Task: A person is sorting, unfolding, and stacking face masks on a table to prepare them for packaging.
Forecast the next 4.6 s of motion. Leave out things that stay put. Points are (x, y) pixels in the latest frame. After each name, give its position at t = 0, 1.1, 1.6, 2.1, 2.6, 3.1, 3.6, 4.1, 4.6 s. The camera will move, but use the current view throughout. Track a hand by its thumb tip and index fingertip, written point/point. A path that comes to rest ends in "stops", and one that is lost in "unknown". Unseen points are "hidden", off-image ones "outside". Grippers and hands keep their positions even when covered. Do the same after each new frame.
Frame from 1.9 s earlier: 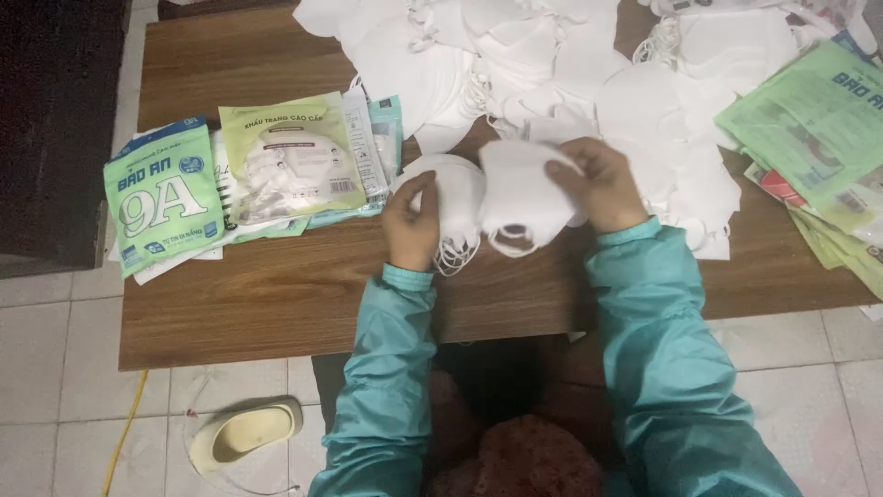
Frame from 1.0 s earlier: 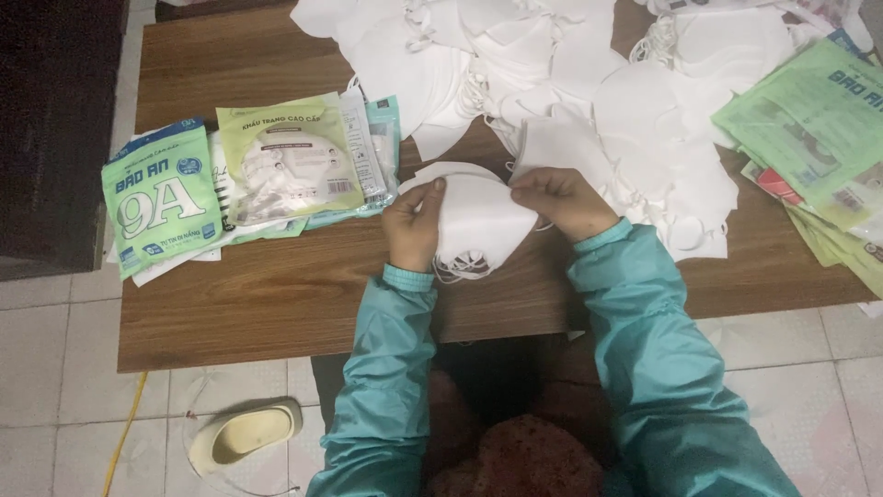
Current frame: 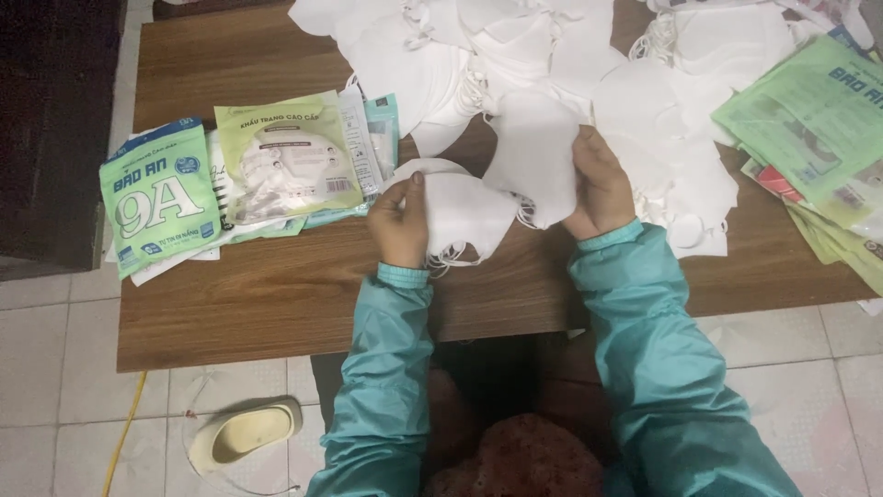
stack of white face masks: (461, 210) (473, 214) (473, 216) (479, 218) (475, 218) (476, 218) (476, 220) (474, 217) (483, 210)
small bunch of white masks: (535, 159) (550, 160) (545, 169) (558, 162) (555, 161) (553, 161) (551, 162) (563, 145) (491, 204)
left hand: (415, 174)/(423, 181) (441, 183)/(445, 185) (450, 184)/(453, 186) (458, 188)/(461, 189) (457, 188)/(458, 186) (458, 187)/(459, 186) (462, 187)/(461, 187) (452, 179)/(449, 176) (431, 177)/(438, 175)
right hand: (580, 139)/(569, 139) (557, 170)/(586, 126) (574, 167)/(582, 147) (596, 160)/(602, 141) (597, 153)/(604, 140) (594, 162)/(603, 146) (577, 170)/(594, 147) (579, 142)/(596, 126) (520, 185)/(516, 172)

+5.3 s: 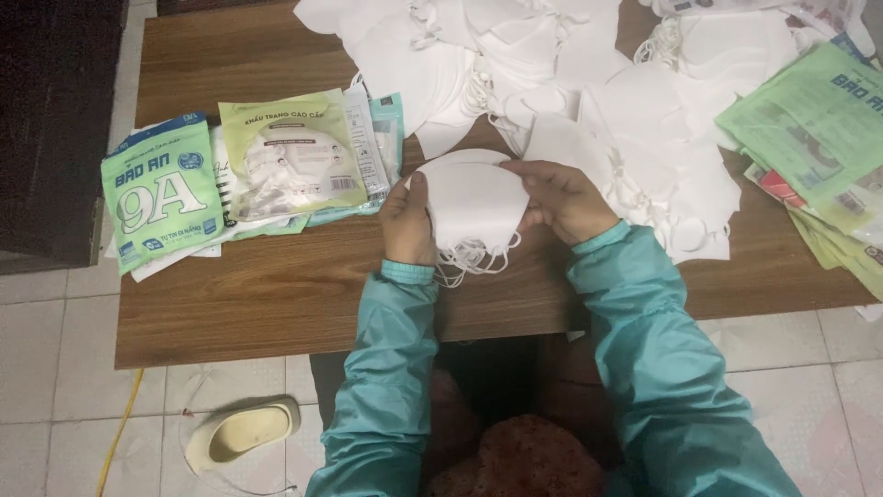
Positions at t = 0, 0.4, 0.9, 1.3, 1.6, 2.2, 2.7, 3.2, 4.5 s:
small bunch of white masks: (477, 204) (471, 210) (476, 205) (481, 190) (482, 188) (496, 173) (550, 163) (547, 167) (544, 167)
left hand: (413, 177)/(422, 171) (412, 175)/(422, 173) (419, 177)/(431, 176) (419, 174)/(427, 169) (432, 177)/(435, 176) (433, 177)/(442, 167) (440, 181)/(443, 179) (436, 183)/(432, 175) (439, 185)/(444, 180)
right hand: (528, 179)/(507, 164) (513, 203)/(503, 173) (515, 186)/(517, 175) (536, 162)/(534, 156) (542, 159)/(540, 153) (548, 152)/(546, 147) (562, 166)/(582, 137) (592, 150)/(593, 143) (572, 179)/(583, 157)

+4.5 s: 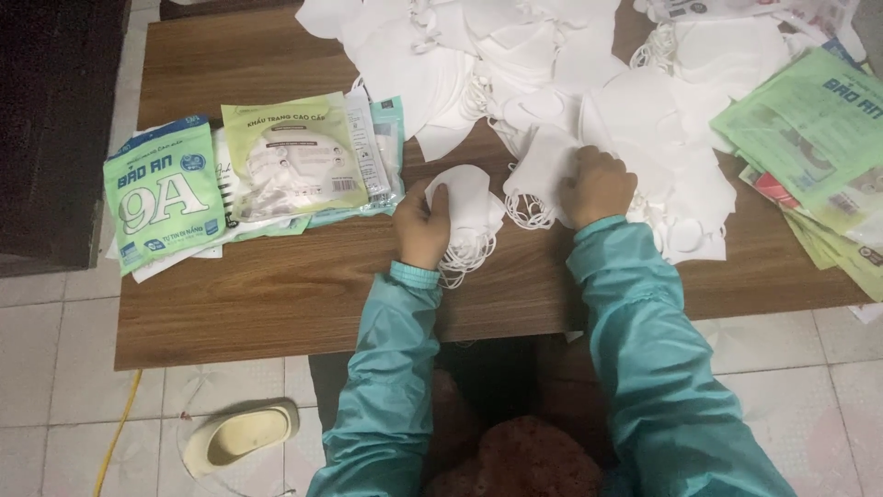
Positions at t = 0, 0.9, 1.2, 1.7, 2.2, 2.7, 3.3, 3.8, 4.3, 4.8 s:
stack of white face masks: (465, 211) (465, 211) (454, 202) (480, 205) (487, 200) (484, 204) (506, 176) (504, 178) (488, 182) (484, 179)
white folded face mask: (546, 168) (504, 254) (505, 230) (488, 199) (502, 204) (499, 208) (517, 173) (512, 177) hidden hidden
white folded face mask: hidden hidden hidden hidden hidden hidden hidden (574, 132) (566, 160) (575, 160)
left hand: (439, 186)/(445, 181) (439, 184)/(450, 182) (418, 175)/(426, 169) (455, 190)/(443, 182) (477, 195)/(479, 183) (475, 206)/(482, 188) (488, 169)/(480, 140) (477, 177)/(483, 154) (456, 176)/(457, 160) (447, 165)/(452, 151)
right hand: (572, 180)/(582, 159) (506, 236)/(506, 193) (534, 213)/(534, 203) (510, 135)/(503, 114) (535, 10)/outside outside (579, 72)/(570, 43) (602, 147)/(613, 106) (591, 154)/(590, 135) (605, 138)/(603, 133)

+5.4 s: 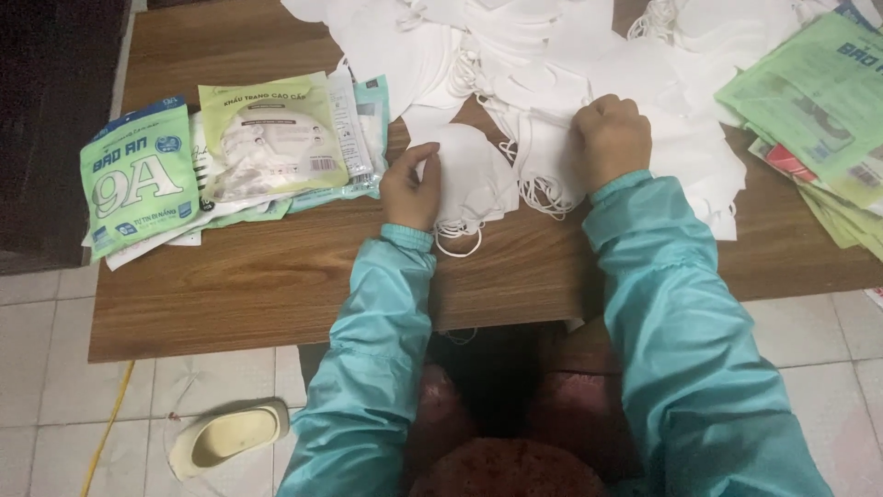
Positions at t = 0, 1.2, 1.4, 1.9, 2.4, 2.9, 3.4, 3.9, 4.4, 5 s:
stack of white face masks: (465, 174) (469, 175) (475, 177) (494, 197) (492, 197) (488, 196) (476, 179) (477, 180) (478, 185) (480, 190)
white folded face mask: (552, 155) (527, 139) (494, 180) (507, 205) (501, 209) (497, 205) (487, 189) (486, 188) (487, 193) (489, 197)
left hand: (432, 160)/(437, 148) (445, 147)/(443, 148) (461, 156)/(458, 147) (466, 184)/(464, 174) (473, 199)/(475, 180) (468, 200)/(467, 189) (461, 176)/(461, 169) (467, 185)/(467, 168) (466, 192)/(461, 180) (465, 196)/(462, 182)
right hand: (588, 127)/(579, 126) (565, 113)/(569, 107) (520, 146)/(522, 143) (564, 47)/(548, 17) outside outside (547, 17)/outside outside outside (533, 3)/outside

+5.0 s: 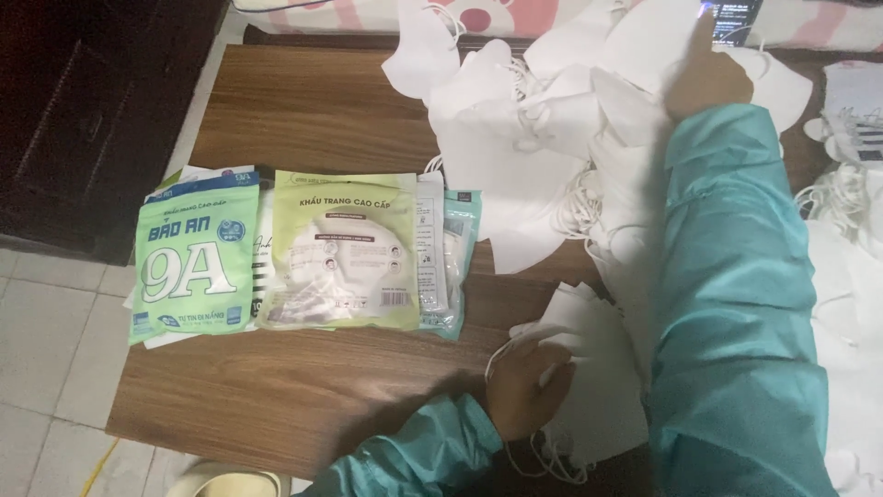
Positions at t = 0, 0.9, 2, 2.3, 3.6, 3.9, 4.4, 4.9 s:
stack of white face masks: (588, 373) (582, 359) (561, 359) (566, 366) (576, 407) (582, 435) (581, 426) (576, 404)
white folded face mask: (599, 389) (595, 375) (564, 340) (570, 343) hidden hidden hidden hidden
few white folded masks: hidden hidden (662, 300) (674, 307) (584, 376) (580, 382) (576, 379) (495, 318)
left hand: (565, 371)/(566, 357) (564, 350)/(565, 341) (500, 296)/(502, 288) (497, 297)/(505, 285) (522, 327)/(535, 316) (533, 342)/(548, 333) (537, 351)/(561, 351) (429, 302)/(436, 293)
right hand: (682, 86)/(712, 16) (681, 59)/(694, 43) (664, 301)/(710, 264) (708, 279)/(715, 267) (631, 383)/(632, 373) (630, 380)/(633, 373) (614, 371)/(614, 363) (623, 359)/(627, 338)

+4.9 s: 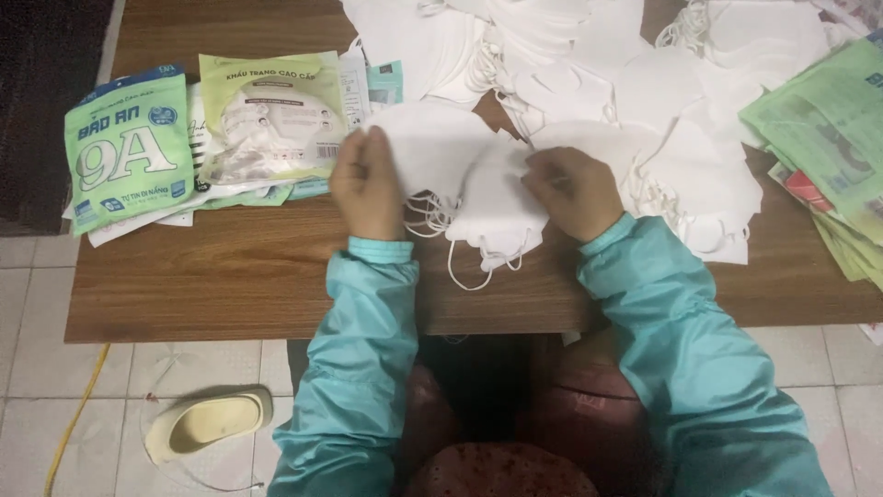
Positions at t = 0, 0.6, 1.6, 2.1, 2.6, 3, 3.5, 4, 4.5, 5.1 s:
stack of white face masks: (497, 202) (497, 201) (498, 210) (498, 210) (498, 210) (498, 210) (498, 210) (491, 211) (497, 190) (484, 187)
few white folded masks: (428, 146) (425, 146) (454, 155) (490, 191) (504, 210) (507, 216) (447, 157) (437, 149) (444, 154) (477, 177)
left hand: (373, 134)/(378, 129) (367, 135)/(375, 127) (422, 147)/(428, 133) (474, 169)/(475, 158) (476, 176)/(481, 166) (485, 182)/(496, 176) (390, 139)/(400, 131) (388, 139)/(393, 127) (407, 141)/(408, 126) (443, 156)/(448, 147)
right hand: (532, 178)/(533, 163) (531, 194)/(531, 176) (545, 171)/(572, 112) (533, 184)/(511, 167) (518, 195)/(519, 184) (514, 199)/(520, 184) (529, 178)/(534, 162) (514, 212)/(515, 177) (548, 179)/(527, 154) (537, 176)/(530, 170)

